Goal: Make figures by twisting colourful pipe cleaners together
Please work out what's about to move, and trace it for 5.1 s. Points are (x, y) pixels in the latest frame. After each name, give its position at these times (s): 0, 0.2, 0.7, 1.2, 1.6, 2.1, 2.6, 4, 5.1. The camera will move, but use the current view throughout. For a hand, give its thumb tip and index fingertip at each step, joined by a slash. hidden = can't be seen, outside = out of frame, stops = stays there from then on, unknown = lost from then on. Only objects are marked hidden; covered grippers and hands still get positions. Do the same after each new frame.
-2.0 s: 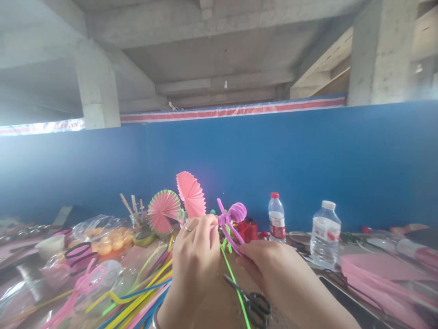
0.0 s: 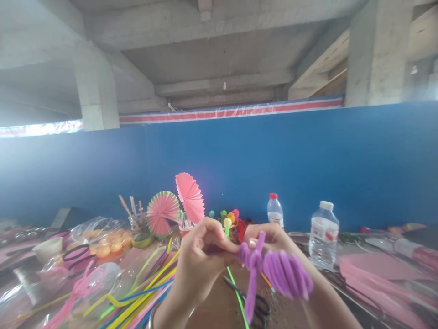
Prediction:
purple pipe cleaner figure: (266, 265) (236, 219) (236, 228) (254, 281) (236, 235) (232, 234) (230, 240) (229, 237) (236, 233)
left hand: (239, 251)/(221, 242) (221, 229)/(206, 226) (219, 241)/(230, 243) (231, 250)/(236, 256) (232, 234)/(230, 225) (232, 233)/(235, 224) (232, 235)/(235, 228) (229, 231)/(235, 227) (204, 238)/(208, 220)
right hand: (244, 237)/(246, 253) (237, 235)/(233, 249) (240, 239)/(241, 252) (239, 259)/(237, 268) (238, 229)/(235, 229) (234, 230)/(231, 229) (236, 235)/(235, 236) (234, 231)/(230, 234) (247, 234)/(241, 213)

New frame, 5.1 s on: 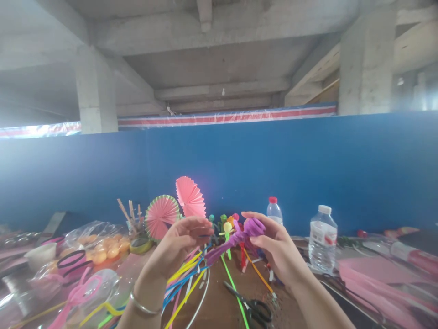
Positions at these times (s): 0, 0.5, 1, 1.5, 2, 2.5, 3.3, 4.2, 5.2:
purple pipe cleaner figure: (240, 236) (234, 242) (231, 227) (232, 233) (231, 235) (233, 233) (236, 230) (247, 236) (233, 227)
left hand: (208, 241)/(212, 224) (229, 240)/(235, 230) (234, 236)/(230, 228) (241, 245)/(233, 233) (244, 248)/(234, 240) (234, 231)/(235, 234) (233, 233)/(234, 233) (235, 250)/(249, 244) (234, 231)/(238, 229)
right hand: (251, 237)/(244, 216) (239, 235)/(240, 221) (243, 228)/(239, 232) (245, 233)/(238, 236) (243, 235)/(236, 240) (246, 229)/(240, 230) (246, 224)/(237, 220) (254, 226)/(243, 227) (243, 229)/(239, 229)

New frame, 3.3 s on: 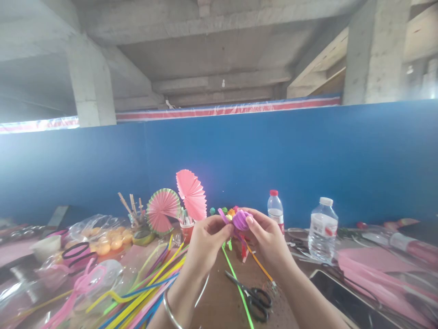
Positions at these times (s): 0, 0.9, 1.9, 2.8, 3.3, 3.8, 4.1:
purple pipe cleaner figure: (236, 222) (247, 228) (233, 219) (233, 217) (226, 242) (224, 263) (225, 261)
left hand: (233, 225)/(234, 225) (235, 242)/(249, 235) (234, 223)/(238, 221) (232, 224)/(233, 228) (226, 243)/(227, 245) (235, 282)/(235, 289) (235, 281)/(237, 289)
right hand: (246, 216)/(237, 212) (255, 218)/(243, 219) (243, 220)/(239, 221) (237, 225)/(235, 230) (232, 268)/(229, 274) (237, 292)/(232, 296) (241, 288)/(235, 294)

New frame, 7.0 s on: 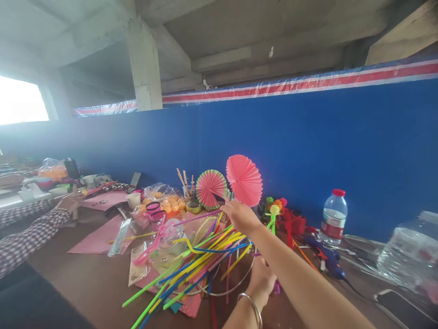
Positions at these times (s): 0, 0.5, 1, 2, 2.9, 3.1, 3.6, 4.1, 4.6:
purple pipe cleaner figure: (276, 283) (261, 238) (258, 234) (252, 232) (265, 235) (256, 232) (270, 236) (275, 236) (276, 237)
long purple pipe cleaner: (195, 218) (299, 246) (317, 245) (300, 247) (288, 264) (327, 316) outside (328, 319) (326, 318)
left hand: (277, 255)/(279, 253) (273, 250)/(273, 251) (267, 245)/(267, 246) (261, 242)/(264, 242) (275, 250)/(275, 253) (266, 244)/(267, 249) (272, 248)/(271, 247) (276, 247)/(271, 247) (276, 249)/(273, 246)
right hand: (230, 213)/(222, 211) (318, 248)/(308, 249) (342, 243)/(337, 248) (319, 247)/(313, 253) (284, 263)/(275, 261) (286, 256)/(280, 257) (283, 255)/(281, 261) (284, 251)/(281, 256) (283, 251)/(279, 256)

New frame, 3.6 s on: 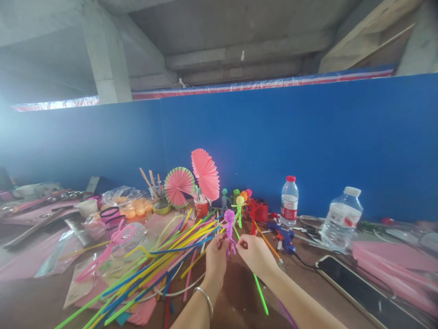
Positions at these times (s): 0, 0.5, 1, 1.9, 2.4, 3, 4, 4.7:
purple pipe cleaner figure: (230, 228) (233, 227) (235, 228) (243, 230) (238, 231) (228, 227) (223, 227) (223, 228)
long purple pipe cleaner: (281, 304) (274, 296) (273, 296) (270, 309) (272, 313) (271, 312) (267, 307) (262, 296)
left hand: (231, 239)/(231, 239) (233, 238)/(230, 238) (234, 240)/(232, 237) (233, 247)/(235, 245) (237, 243)/(238, 244) (232, 240)/(232, 247) (231, 240)/(231, 241) (233, 239)/(233, 237)
right hand: (241, 244)/(240, 250) (241, 240)/(239, 245) (241, 241)/(238, 246) (237, 239)/(236, 245) (241, 244)/(240, 248) (238, 245)/(235, 251) (236, 250)/(231, 247) (239, 241)/(234, 240)

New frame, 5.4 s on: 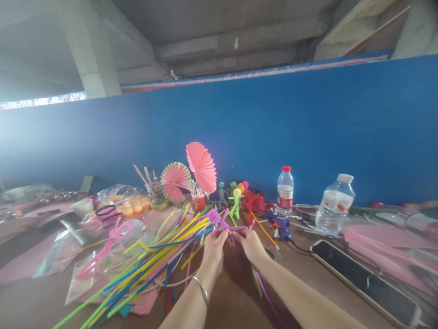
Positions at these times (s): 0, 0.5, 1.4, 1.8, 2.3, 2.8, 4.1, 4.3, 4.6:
purple pipe cleaner figure: (219, 221) (219, 222) (232, 238) (234, 240) (236, 240) (226, 241) (234, 246) (235, 244) (232, 243)
long purple pipe cleaner: (260, 283) (261, 281) (294, 256) (244, 236) (272, 268) (249, 194) (246, 184) (228, 184) (245, 181)
left hand: (229, 230)/(230, 231) (216, 225)/(218, 224) (234, 240)/(233, 244) (233, 243)/(235, 246) (234, 243)/(237, 244) (228, 229)/(230, 232) (234, 231)/(236, 231) (233, 231)/(235, 231) (230, 233)/(233, 233)
right hand: (232, 231)/(230, 239) (235, 229)/(234, 237) (239, 234)/(235, 238) (241, 238)/(237, 242) (240, 239)/(239, 245) (240, 227)/(234, 225) (235, 233)/(232, 235) (235, 231)/(234, 232) (235, 231)/(232, 231)

